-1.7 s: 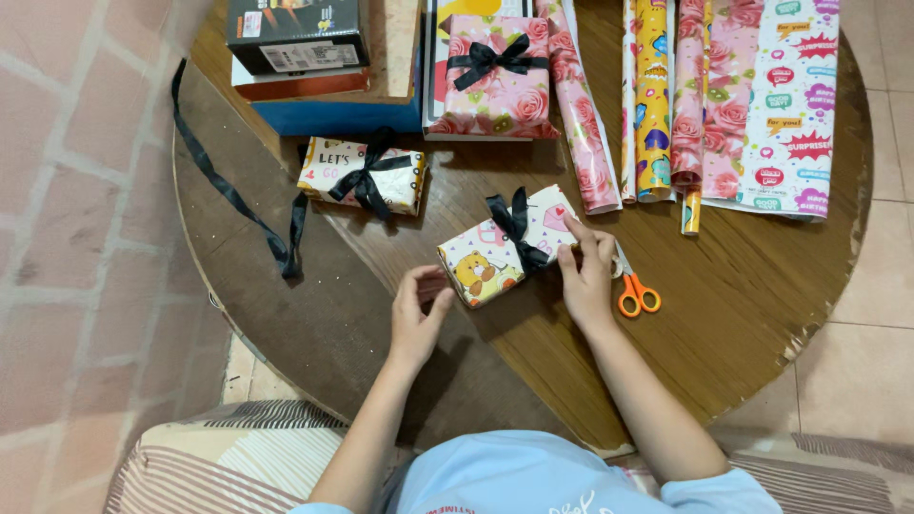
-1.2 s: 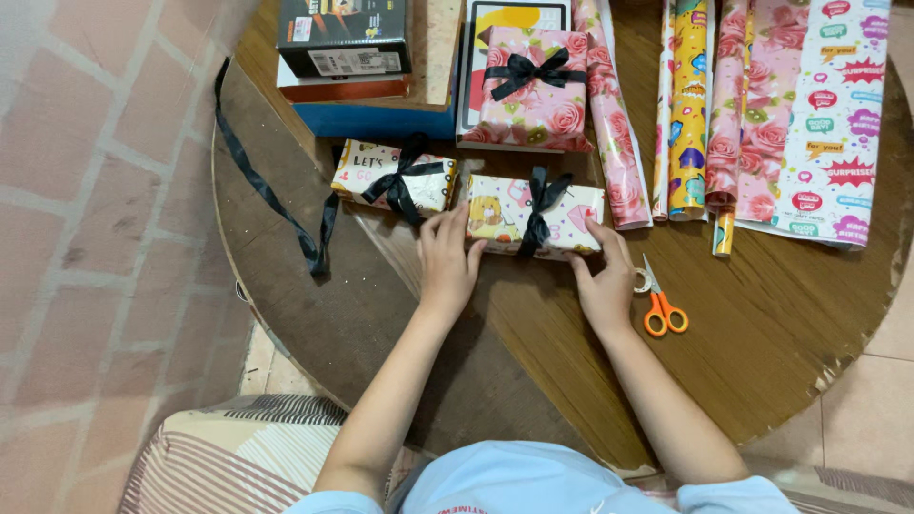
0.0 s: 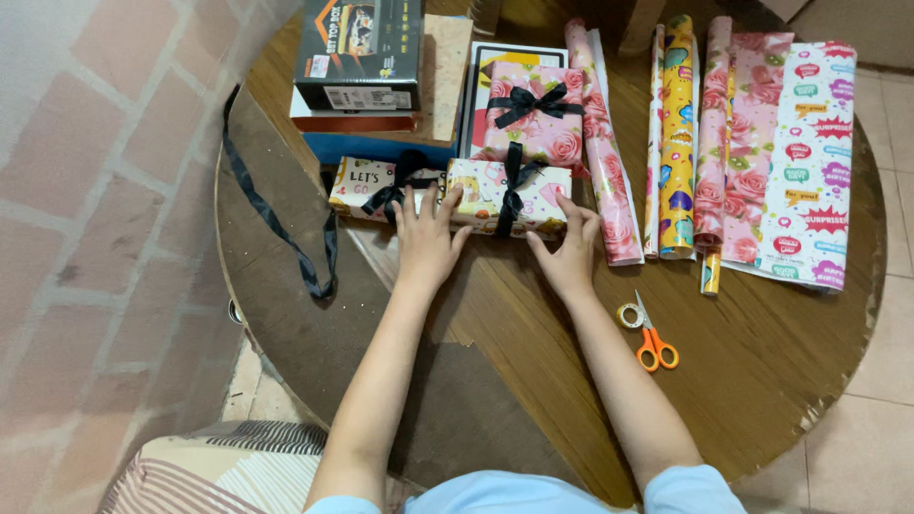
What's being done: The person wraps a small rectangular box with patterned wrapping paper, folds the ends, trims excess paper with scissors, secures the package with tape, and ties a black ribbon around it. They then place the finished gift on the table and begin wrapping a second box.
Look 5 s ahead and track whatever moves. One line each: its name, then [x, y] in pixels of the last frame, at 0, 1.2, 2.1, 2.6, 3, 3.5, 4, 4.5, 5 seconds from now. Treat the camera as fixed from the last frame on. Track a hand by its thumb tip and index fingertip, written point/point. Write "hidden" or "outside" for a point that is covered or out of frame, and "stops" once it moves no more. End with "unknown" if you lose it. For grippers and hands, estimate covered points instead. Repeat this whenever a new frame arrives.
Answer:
white cartoon-bear gift box with black ribbon: [508, 197] [605, 188] stops
white and orange headphone box: [351, 120] [341, 146] [360, 262] [553, 338] [593, 299] [613, 292] [626, 299] stops
black set-top box carton: [361, 43] [360, 75] [449, 58] stops
yellow patterned wrapping paper: [677, 137] [677, 137] [677, 137] [677, 137] [677, 137] [760, 129] [731, 143] [702, 174] [576, 192]
left hand: [469, 229]/[456, 187] [329, 188]/[316, 160] [324, 296]/[318, 243] [471, 270]/[472, 241] [526, 279]/[498, 230] [527, 282]/[519, 232] [589, 315]/[584, 272] [588, 267]/[584, 235] [533, 267]/[499, 214]
right hand: [535, 235]/[563, 199] [430, 149]/[427, 112] [471, 190]/[476, 164] [597, 267]/[591, 249] [612, 266]/[622, 252] [665, 245]/[680, 228] [695, 250]/[695, 231] [626, 305]/[619, 299] [544, 349]/[542, 325]

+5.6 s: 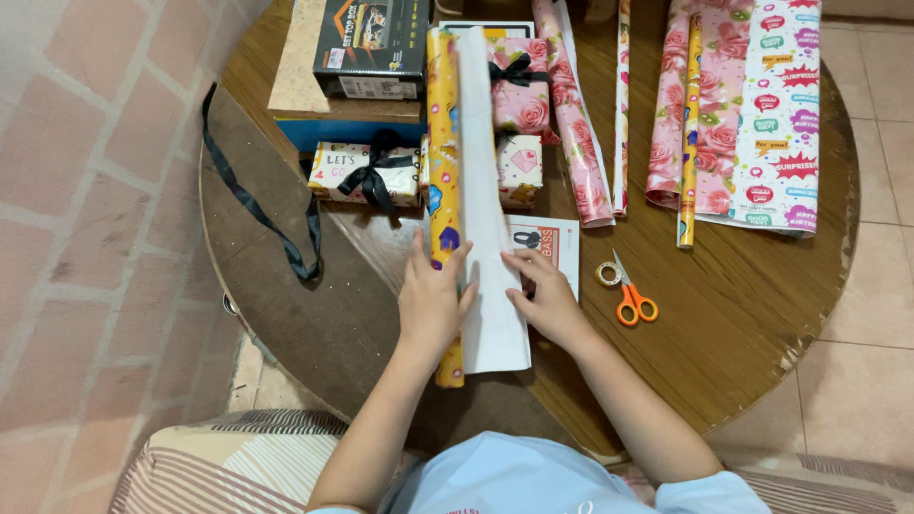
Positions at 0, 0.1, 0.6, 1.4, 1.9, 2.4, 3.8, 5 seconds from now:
white and orange headphone box: [538, 254] [538, 254] [538, 270] [575, 294] [615, 297] [659, 270] [502, 271] [511, 268]
yellow patterned wrapping paper: [464, 207] [465, 212] [470, 214] [499, 246] [507, 248] [518, 240] [513, 266] [511, 272]
left hand: [472, 286]/[466, 244] [456, 284]/[471, 241] [486, 298]/[460, 254] [482, 305]/[463, 264] [452, 285]/[442, 257] [426, 289]/[425, 240] [414, 286]/[412, 282] [444, 291]/[434, 250]
right hand: [509, 292]/[502, 255] [510, 297]/[503, 265] [539, 283]/[588, 243] [539, 301]/[572, 239] [574, 298]/[598, 238] [658, 253]/[696, 219] [545, 253]/[556, 214] [559, 259]/[566, 226]

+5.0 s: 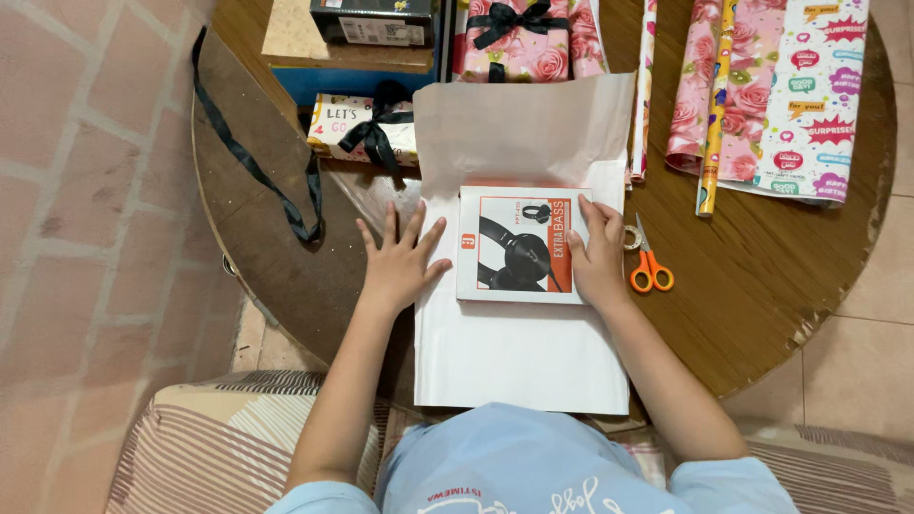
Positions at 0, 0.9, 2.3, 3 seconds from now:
white and orange headphone box: [523, 244] [548, 235] stops
left hand: [451, 263]/[441, 220] [409, 342]/[428, 320] [413, 270]/[406, 255] [547, 258]/[529, 193]
right hand: [572, 233]/[581, 198] [624, 333]/[605, 314] [617, 278]/[622, 240] [618, 279]/[608, 252]

